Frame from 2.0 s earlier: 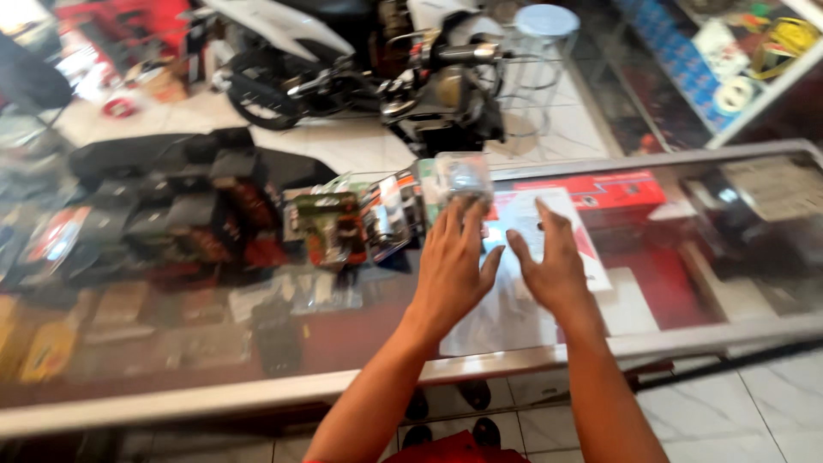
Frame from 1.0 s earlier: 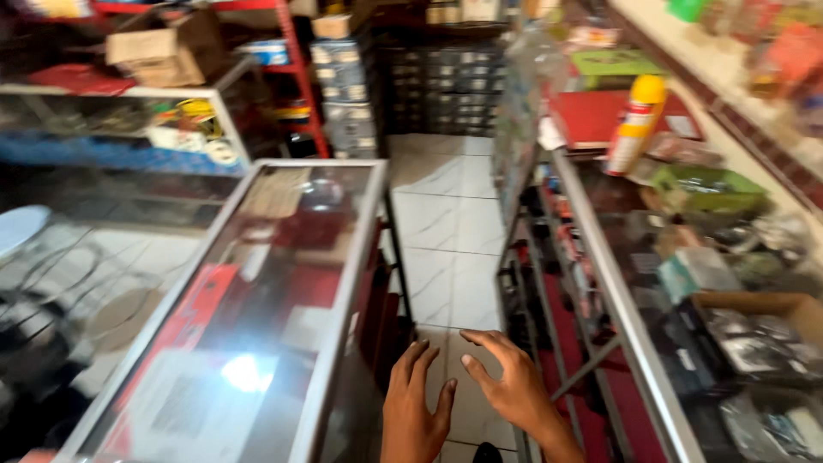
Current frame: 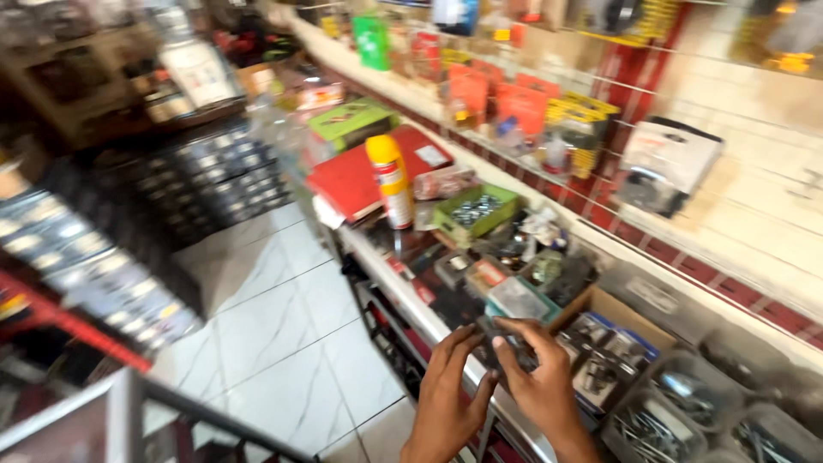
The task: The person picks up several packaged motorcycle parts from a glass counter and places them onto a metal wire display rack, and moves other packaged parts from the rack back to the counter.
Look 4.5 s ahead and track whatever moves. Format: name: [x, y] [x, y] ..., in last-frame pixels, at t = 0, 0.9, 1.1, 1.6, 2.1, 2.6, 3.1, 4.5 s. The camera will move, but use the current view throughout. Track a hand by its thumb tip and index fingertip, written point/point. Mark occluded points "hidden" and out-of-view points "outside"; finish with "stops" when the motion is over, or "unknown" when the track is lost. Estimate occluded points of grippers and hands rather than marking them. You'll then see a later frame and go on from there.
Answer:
white-carded blister pack with metal part: [665, 168] [689, 158] [689, 159] [666, 170] [646, 180] [631, 185] [520, 274] [223, 450]
left hand: [495, 376]/[479, 335] [664, 154]/[643, 132] [673, 160]/[654, 135] [678, 163]/[659, 136] [678, 153]/[671, 145] [650, 162]/[654, 151] [518, 239]/[516, 232] [172, 432]/[181, 429]
right hand: [498, 340]/[499, 320] [670, 209]/[730, 184] [681, 200]/[724, 178] [661, 204]/[705, 176] [645, 215]/[688, 180] [628, 220]/[671, 191] [532, 298]/[558, 270] outside/[260, 403]

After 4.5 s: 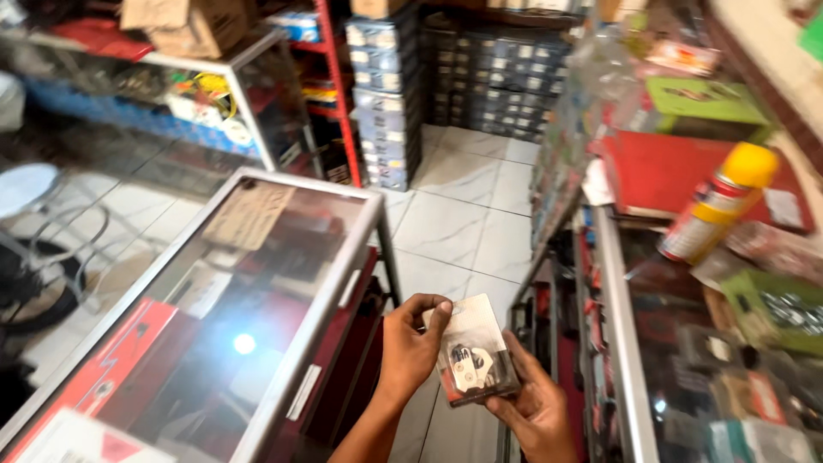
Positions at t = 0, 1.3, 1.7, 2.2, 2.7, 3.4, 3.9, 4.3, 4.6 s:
white-carded blister pack with metal part: [473, 350] [100, 365] [61, 348] [68, 354] [58, 357] [61, 357] [56, 353] [25, 341] [39, 333]
left hand: [448, 304]/[450, 305] [134, 371]/[110, 370] [72, 377]/[59, 370] [96, 387]/[69, 379] [108, 380]/[66, 376] [105, 385]/[65, 379] [94, 386]/[54, 372] [120, 362]/[76, 341] [173, 340]/[122, 314]
right hand: [486, 395]/[507, 335] [166, 372]/[154, 337] [102, 346]/[98, 322] [104, 360]/[110, 323] [113, 370]/[100, 332] [111, 374]/[100, 335] [112, 373]/[99, 331] [129, 353]/[106, 313] [200, 326]/[194, 288]

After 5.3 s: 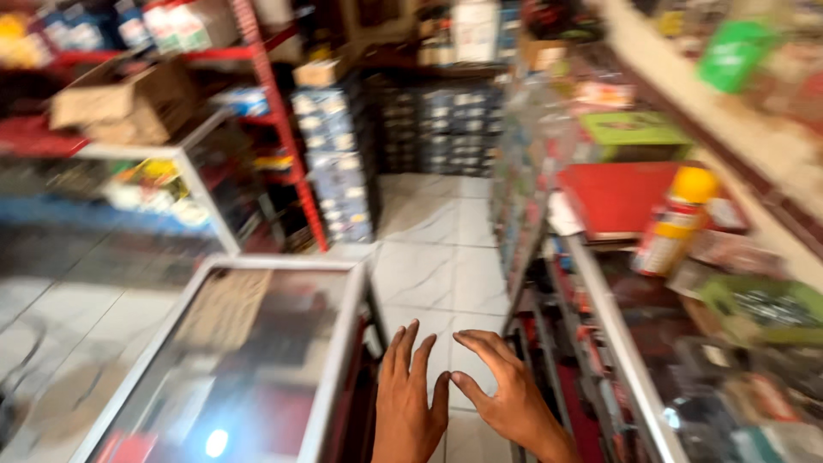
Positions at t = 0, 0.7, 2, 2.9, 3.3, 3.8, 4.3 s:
black-carded blister pack with chrome hook: hidden outside outside outside outside [817, 305] [661, 311]
left hand: [444, 375]/[430, 337] [775, 380]/[806, 335] outside outside outside [772, 284]/[783, 310] [626, 302]/[617, 327]
right hand: [455, 375]/[457, 336] [807, 351]/outside outside outside outside outside/[821, 343] [680, 340]/[673, 332]

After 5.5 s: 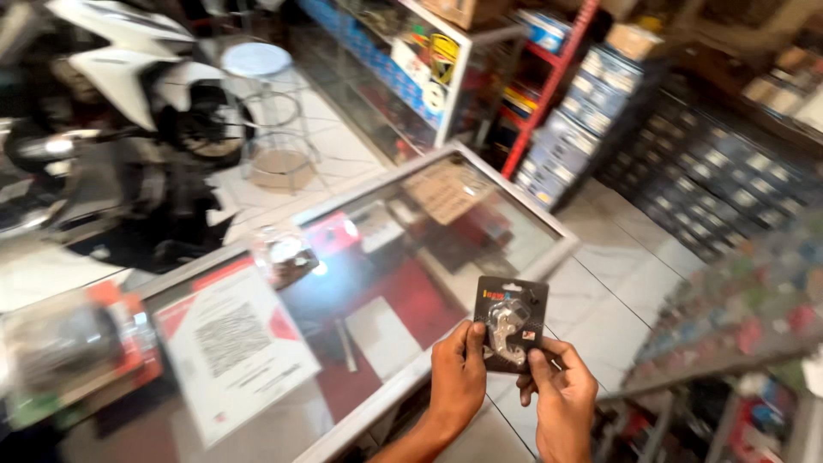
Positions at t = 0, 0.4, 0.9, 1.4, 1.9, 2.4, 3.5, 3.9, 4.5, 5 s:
black-carded blister pack with chrome hook: [509, 324] [417, 306] [325, 264] [280, 239] [289, 239] [289, 241] [286, 247] [287, 246] [305, 247] [305, 247]
left hand: [479, 324]/[480, 347] [387, 317]/[392, 325] [320, 290]/[294, 269] [281, 262]/[249, 236] [301, 273]/[275, 211] [308, 270]/[289, 216] [301, 284]/[272, 228] [300, 280]/[270, 227] [389, 273]/[377, 227] [520, 312]/[529, 266]
right hand: [533, 352]/[529, 344] [441, 321]/[437, 314] [360, 269]/[352, 265] [312, 239]/[305, 235] [314, 234]/[312, 212] [309, 253]/[301, 234] [315, 270]/[303, 239] [316, 270]/[309, 234] [396, 282]/[393, 252] [558, 326]/[564, 299]

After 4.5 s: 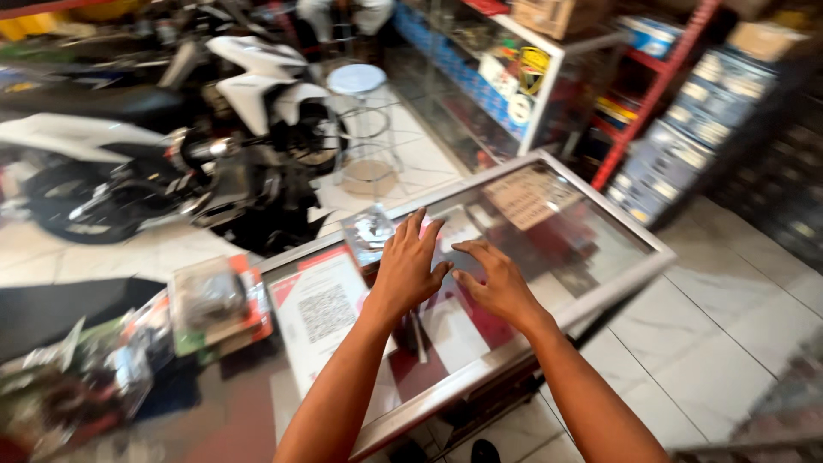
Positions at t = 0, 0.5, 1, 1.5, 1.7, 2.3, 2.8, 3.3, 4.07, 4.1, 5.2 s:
left hand: [449, 266]/[440, 221] [586, 316]/[599, 268] outside outside outside unknown
right hand: [456, 275]/[455, 246] [630, 334]/[638, 306] outside outside outside unknown

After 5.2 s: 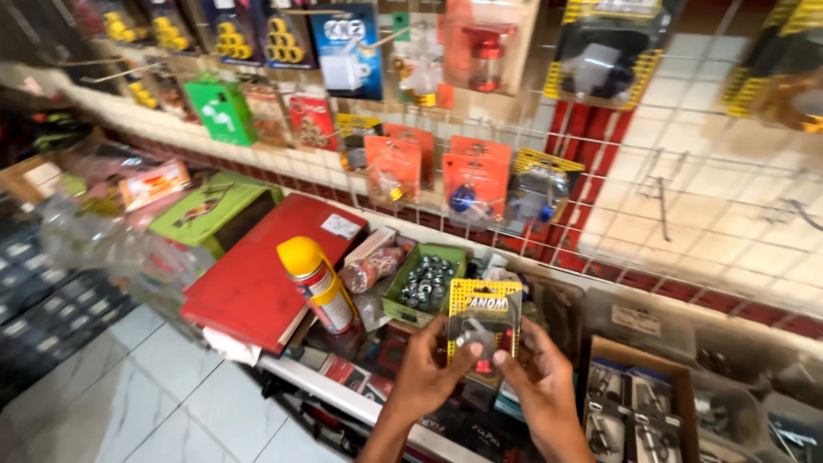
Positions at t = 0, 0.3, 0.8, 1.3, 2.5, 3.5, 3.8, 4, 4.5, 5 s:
yellow PANOM blister pack with red part: [484, 327] [440, 364] outside outside hidden hidden hidden hidden hidden hidden
left hand: [480, 345]/[476, 326] [447, 397]/[440, 372] outside outside unknown
right hand: [498, 356]/[506, 321] [457, 393]/[463, 353] outside/[402, 446] outside unknown

